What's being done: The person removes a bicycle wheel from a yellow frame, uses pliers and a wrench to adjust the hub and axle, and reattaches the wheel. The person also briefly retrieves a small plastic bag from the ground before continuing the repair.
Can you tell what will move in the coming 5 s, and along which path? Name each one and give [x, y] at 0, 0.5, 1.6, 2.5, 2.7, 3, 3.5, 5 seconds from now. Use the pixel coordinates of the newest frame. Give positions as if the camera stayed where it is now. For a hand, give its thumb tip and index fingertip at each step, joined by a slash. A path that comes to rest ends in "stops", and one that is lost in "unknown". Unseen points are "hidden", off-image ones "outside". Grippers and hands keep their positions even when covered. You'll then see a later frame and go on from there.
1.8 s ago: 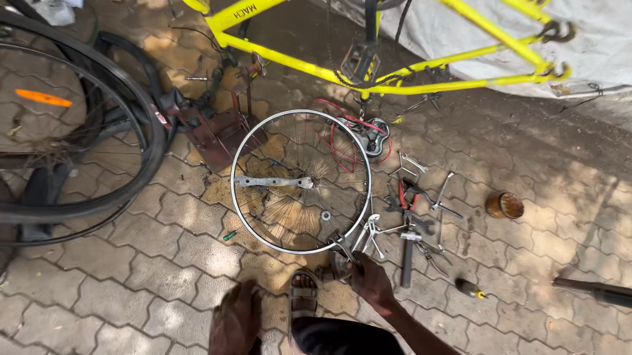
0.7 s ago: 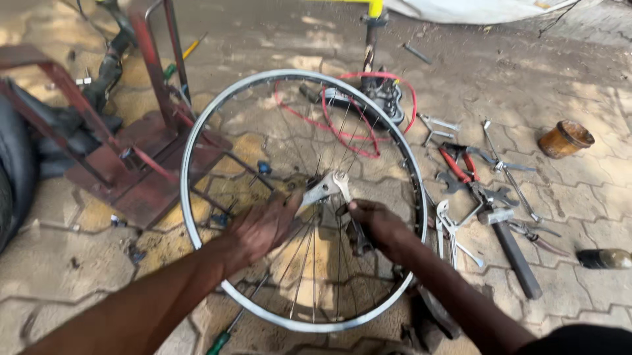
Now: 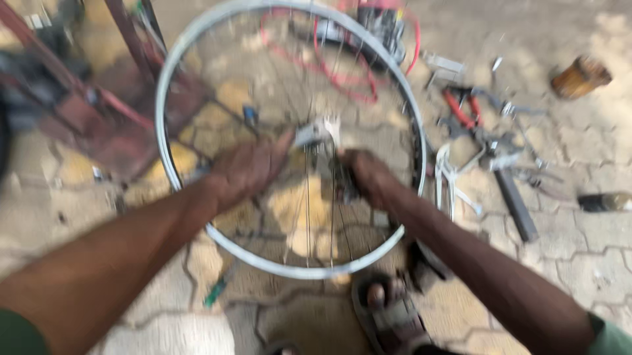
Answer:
spoked bicycle wheel: [291, 138] [291, 138] [291, 138] [291, 138] [291, 138] [291, 138] [298, 125] [505, 24]
long flat cone spanner: [298, 137] [255, 119] [277, 107] [284, 107] [283, 118] [310, 161] [401, 185] [585, 248]
silver open-ended wrench: [339, 153] [335, 133] [337, 115] [336, 114] [344, 166] [328, 184] [416, 197] [576, 245]
left hand: [284, 158]/[293, 131] [281, 121]/[267, 100] [246, 119]/[266, 117] [278, 135]/[271, 123] [287, 140]/[275, 119] [308, 167]/[307, 169] [168, 92]/[133, 76] outside
right hand: [342, 150]/[334, 163] [336, 131]/[320, 146] [334, 115]/[344, 142] [333, 115]/[333, 139] [325, 160]/[323, 172] [314, 177]/[320, 176] [388, 208]/[395, 195] [546, 230]/[533, 250]

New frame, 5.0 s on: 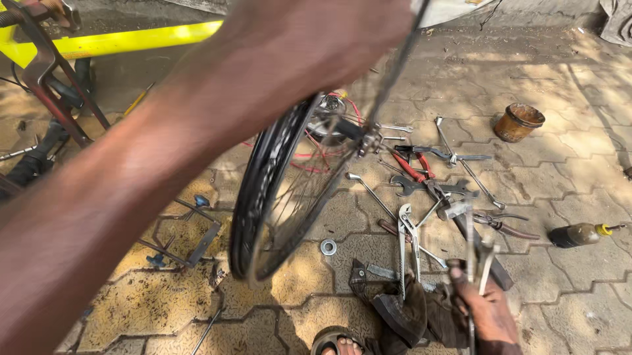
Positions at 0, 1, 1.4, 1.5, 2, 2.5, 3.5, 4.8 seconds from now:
spoked bicycle wheel: [331, 133] [133, 185] [121, 192] [126, 193] [179, 212] [192, 220] [197, 210] [358, 144]
long flat cone spanner: [470, 276] [269, 235] [270, 216] [267, 220] [262, 230] [277, 234] [256, 241] hidden
silver open-ended wrench: [485, 276] [283, 220] [284, 209] [282, 211] [273, 211] [287, 214] [266, 221] hidden
left hand: [333, 19]/[331, 33] outside outside outside [15, 184]/[14, 182] [34, 207]/[35, 202] [40, 209]/[44, 212] [390, 103]/[409, 7]
right hand: [454, 268]/[459, 290] [275, 225]/[259, 235] [271, 213]/[268, 227] [268, 215]/[263, 224] [260, 218]/[265, 235] [275, 225]/[280, 235] [253, 235]/[260, 242] [579, 181]/[559, 194]

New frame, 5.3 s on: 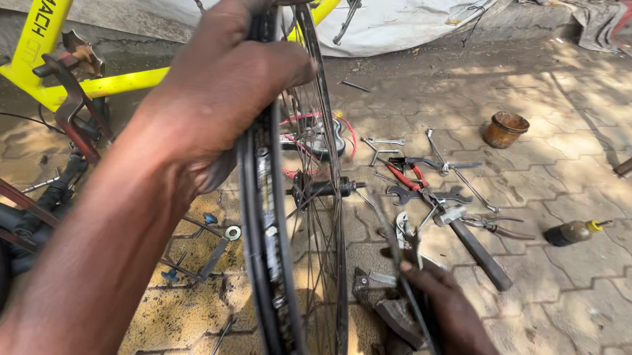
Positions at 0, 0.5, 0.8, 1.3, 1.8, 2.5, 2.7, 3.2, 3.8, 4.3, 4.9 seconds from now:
spoked bicycle wheel: [296, 187] [275, 175] [252, 183] [241, 176] [227, 177] [278, 181] [247, 185] [299, 179] [290, 182] [286, 182] [278, 176]
long flat cone spanner: [403, 271] [345, 258] [322, 259] [313, 252] [307, 245] [307, 246] [307, 246] hidden hidden hidden hidden
silver open-ended wrench: [418, 256] [363, 250] [341, 252] [325, 244] [320, 233] [326, 225] [321, 219] hidden hidden hidden hidden
left hand: [311, 64]/[309, 34] [281, 48]/[274, 31] [231, 33]/[226, 19] [207, 46]/[205, 38] [250, 249]/[250, 234] [286, 267]/[297, 259] [285, 273]/[298, 265] [311, 274]/[303, 257] [289, 242]/[313, 249] [292, 254]/[306, 248] [295, 239]/[307, 240]
right hand: [408, 260]/[406, 275] [356, 259]/[338, 264] [331, 255]/[316, 257] [320, 242]/[299, 246] [309, 232]/[294, 245] [318, 227]/[319, 233] [306, 221]/[302, 244] [333, 251]/[333, 255] [354, 239]/[349, 235] [307, 221]/[305, 211] [316, 207]/[308, 197]

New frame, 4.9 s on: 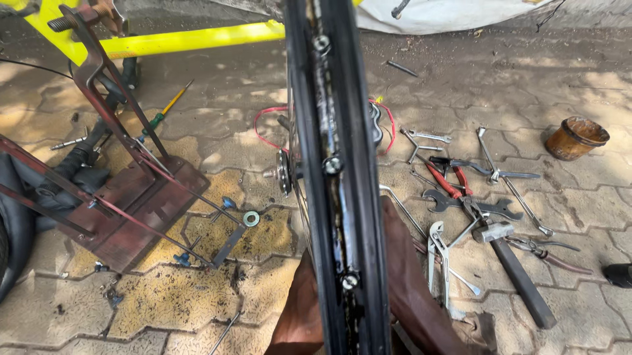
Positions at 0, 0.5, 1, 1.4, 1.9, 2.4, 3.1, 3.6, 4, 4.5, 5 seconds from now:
spoked bicycle wheel: [334, 173] [312, 176] [314, 180] [314, 179] [349, 176] [332, 174] [351, 170] [348, 165] [289, 164] [277, 165] [264, 173]
silver open-ended wrench: hidden hidden hidden hidden hidden hidden hidden [415, 51] [410, 224] [388, 210] [355, 193]
left hand: [346, 252]/[358, 253] [336, 262]/[349, 268] [335, 273]/[345, 283] [333, 277]/[346, 289] [338, 275]/[350, 291] [344, 282]/[350, 289] [338, 263]/[348, 274] [336, 261]/[344, 275] [340, 259]/[347, 283] [348, 267]/[353, 281] [340, 271]/[340, 286]
right hand: [375, 216]/[363, 199] [352, 217]/[345, 196] [352, 209]/[344, 204] [350, 221]/[348, 214] [351, 214]/[348, 210] [357, 218]/[354, 218] [345, 159]/[347, 156] [406, 59]/[423, 61] [394, 241]/[389, 219] [367, 227]/[358, 214] [344, 214]/[341, 210]

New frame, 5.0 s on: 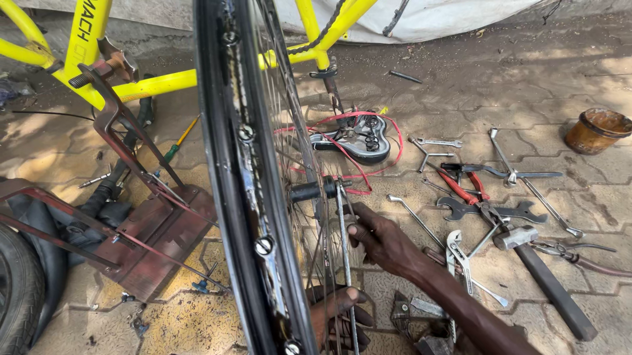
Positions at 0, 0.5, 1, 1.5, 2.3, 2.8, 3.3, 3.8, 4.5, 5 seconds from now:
spoked bicycle wheel: [269, 189] [350, 185] [306, 188] [316, 182] [326, 190] [308, 189] [329, 192] [329, 192] [342, 188] [345, 187]
long flat cone spanner: [347, 266] [352, 269] [360, 273] [394, 301] [387, 352] stops
silver open-ended wrench: [351, 209] [364, 249] [383, 302] stops
left hand: [351, 285]/[353, 300] [337, 288]/[343, 301] [312, 311]/[337, 275] [261, 257]/[281, 249] [280, 182]/[278, 200] [273, 187]/[282, 199] [276, 188]/[280, 203] [271, 186]/[274, 199] [275, 181]/[278, 212] [284, 186]/[286, 191]
right hand: [348, 227]/[346, 222] [390, 191]/[390, 206] [351, 255]/[359, 232] [388, 300]/[394, 299] [365, 198]/[361, 186] [355, 191]/[352, 189] [360, 197]/[356, 189] [369, 188]/[359, 174] [361, 197]/[351, 187] [364, 201]/[363, 188]

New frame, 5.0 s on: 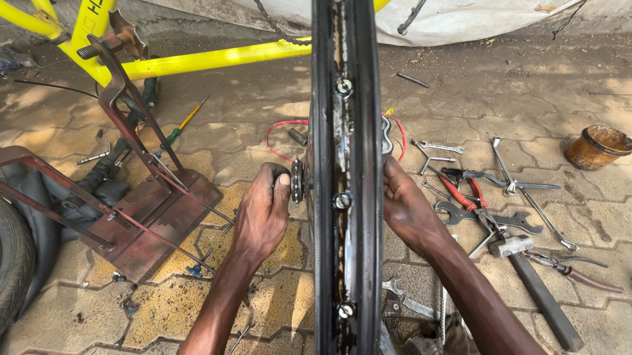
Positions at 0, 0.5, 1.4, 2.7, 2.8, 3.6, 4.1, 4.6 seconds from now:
spoked bicycle wheel: [344, 180] [357, 185] [312, 213] [256, 183] [252, 182] [268, 170] [259, 174] [271, 174]
left hand: [284, 174]/[285, 180] [276, 175]/[284, 195] [284, 165]/[288, 177] [281, 148]/[294, 163] [285, 147]/[296, 162] [288, 139]/[301, 150] [286, 141]/[299, 155] [296, 144]/[304, 155]
right hand: [361, 195]/[361, 181] [387, 176]/[376, 184] [343, 184]/[348, 176] [358, 176]/[360, 177] [349, 177]/[349, 185] [350, 185]/[349, 186] [344, 200]/[349, 197] [353, 196]/[362, 182]

